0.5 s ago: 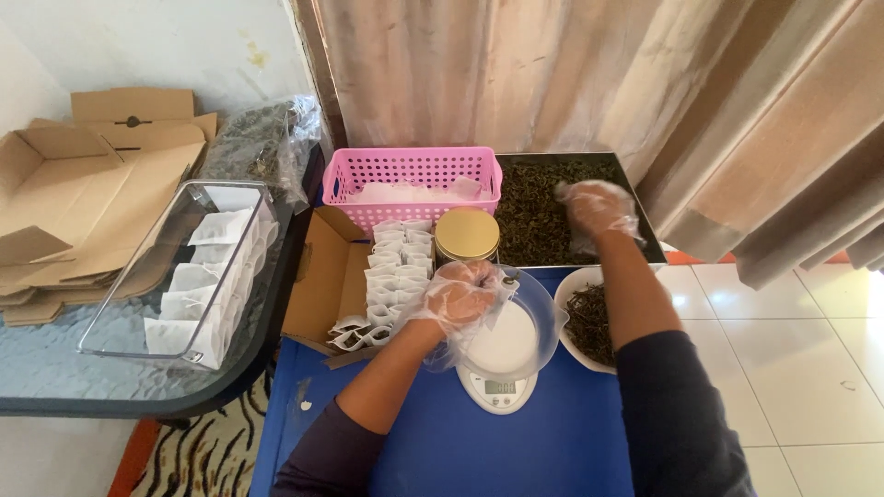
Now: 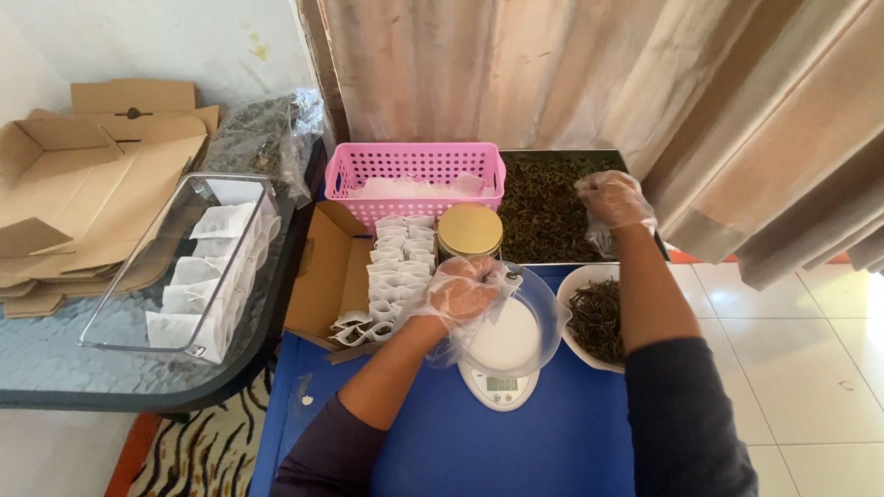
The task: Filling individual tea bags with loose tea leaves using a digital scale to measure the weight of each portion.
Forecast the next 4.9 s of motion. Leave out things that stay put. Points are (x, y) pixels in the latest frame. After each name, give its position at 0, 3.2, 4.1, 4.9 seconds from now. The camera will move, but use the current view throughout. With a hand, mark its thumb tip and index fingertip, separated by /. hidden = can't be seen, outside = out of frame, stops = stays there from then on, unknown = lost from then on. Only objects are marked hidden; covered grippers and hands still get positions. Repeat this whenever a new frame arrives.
left hand: (492, 288)/(495, 286) (487, 269)/(491, 279) (466, 274)/(476, 295) (516, 304)/(509, 315)
right hand: (595, 189)/(584, 180) (527, 269)/(531, 269) (548, 223)/(549, 223) (576, 216)/(580, 207)

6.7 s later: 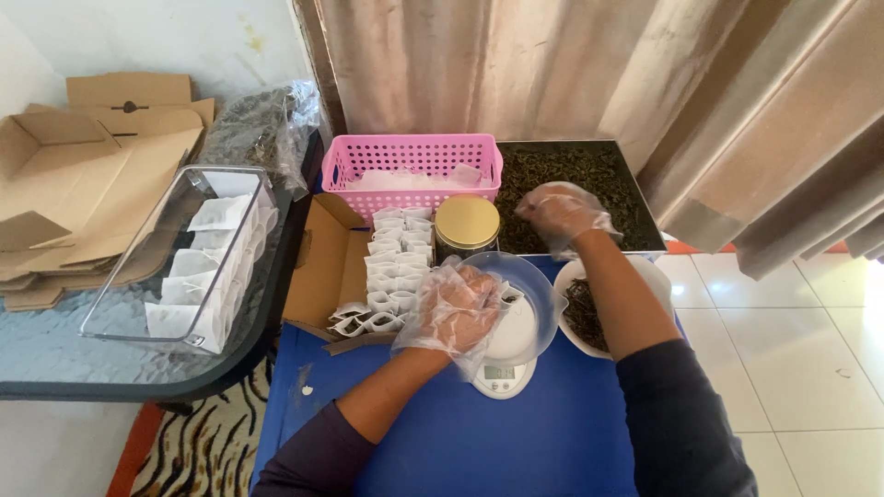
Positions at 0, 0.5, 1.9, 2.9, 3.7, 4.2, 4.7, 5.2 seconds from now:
right hand: (523, 222)/(530, 219) (526, 218)/(549, 212) (505, 267)/(499, 272) (503, 281)/(508, 284) (506, 284)/(517, 278) (584, 315)/(530, 293) (598, 203)/(596, 209) (585, 199)/(590, 195)

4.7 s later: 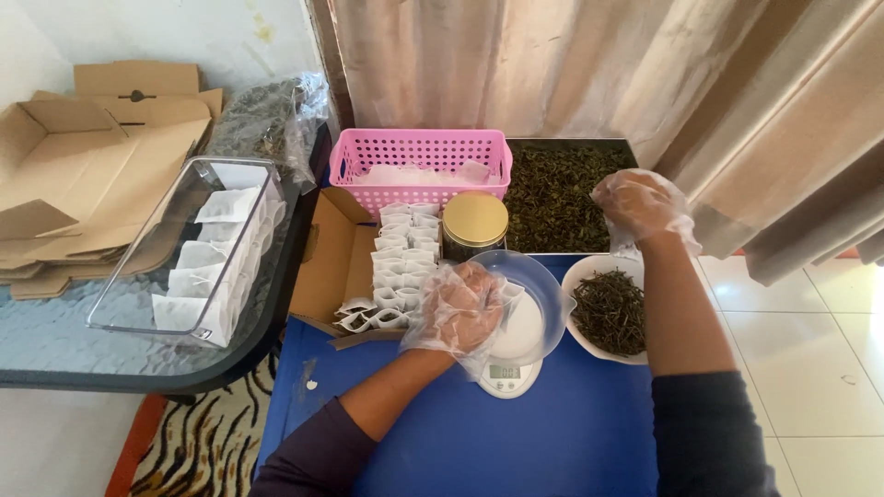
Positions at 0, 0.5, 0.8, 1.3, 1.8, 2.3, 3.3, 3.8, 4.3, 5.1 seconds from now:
left hand: (505, 289)/(489, 294) (503, 292)/(490, 295) (502, 293)/(488, 294) (503, 293)/(490, 298) (486, 263)/(493, 297) (503, 289)/(484, 296) (508, 294)/(487, 288) (496, 304)/(483, 300) stops
right hand: (612, 204)/(610, 210) (596, 199)/(601, 195) (599, 208)/(601, 208) (597, 250)/(582, 217) (564, 207)/(573, 210) (543, 236)/(535, 234) (510, 284)/(520, 301) (598, 204)/(595, 213) (551, 201)/(551, 185) (510, 206)/(518, 190)

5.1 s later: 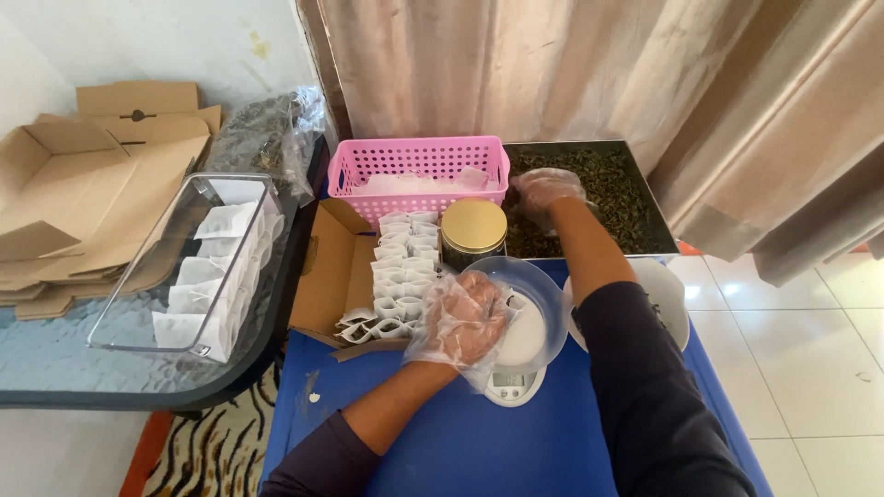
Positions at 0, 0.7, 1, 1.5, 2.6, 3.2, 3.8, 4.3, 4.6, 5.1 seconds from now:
left hand: (500, 309)/(495, 308) (500, 299)/(491, 307) (502, 303)/(492, 305) (500, 302)/(491, 305) (503, 302)/(495, 305) (513, 291)/(495, 295) (516, 299)/(488, 291) (513, 296)/(486, 286) (512, 296)/(494, 290) (504, 296)/(501, 294)
right hand: (507, 211)/(515, 196) (585, 248)/(576, 212) (558, 225)/(554, 201) (563, 217)/(561, 211) (533, 255)/(525, 259) (531, 277)/(522, 284) (584, 252)/(585, 251) (565, 272)/(574, 273) (534, 288)/(548, 293) (530, 297)/(546, 301)

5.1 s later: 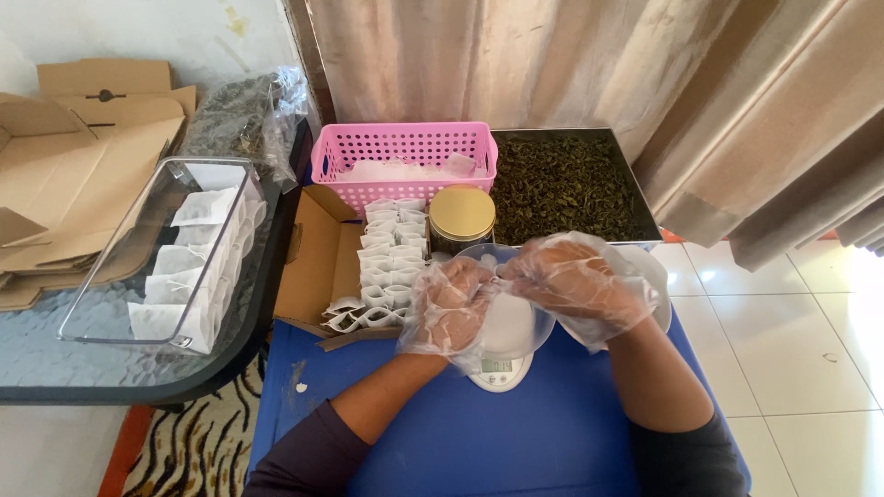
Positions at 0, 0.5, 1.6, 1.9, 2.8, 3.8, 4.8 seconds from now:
left hand: (493, 283)/(490, 281) (492, 282)/(489, 283) (499, 276)/(474, 271) (485, 286)/(490, 272) (489, 285)/(482, 286) stops
right hand: (519, 283)/(535, 287) (519, 271)/(515, 277) (506, 307)/(508, 296) (542, 252)/(529, 250) (598, 216)/(603, 220) (545, 227)/(540, 228) (545, 208)/(545, 211)

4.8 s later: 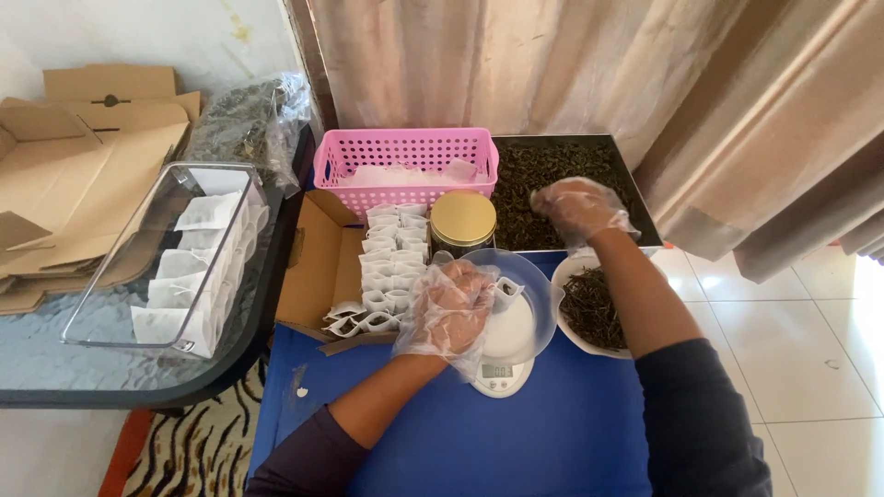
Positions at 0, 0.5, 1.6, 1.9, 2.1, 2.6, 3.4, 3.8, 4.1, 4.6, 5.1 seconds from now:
left hand: (489, 292)/(483, 291) (487, 290)/(482, 293) (507, 281)/(479, 280) (503, 287)/(481, 280) (496, 294)/(487, 286) (492, 292)/(479, 296) (489, 292)/(481, 292) (487, 289)/(477, 294) (482, 275)/(482, 291) (492, 292)/(482, 291) (490, 293)/(483, 290)
right hand: (547, 213)/(547, 216) (529, 217)/(533, 215) (522, 269)/(525, 278) (525, 282)/(526, 291) (533, 283)/(534, 289) (573, 254)/(574, 257) (565, 205)/(576, 209) (557, 227)/(556, 229) (539, 264)/(543, 268) (549, 280)/(557, 279) (560, 287)/(570, 281)

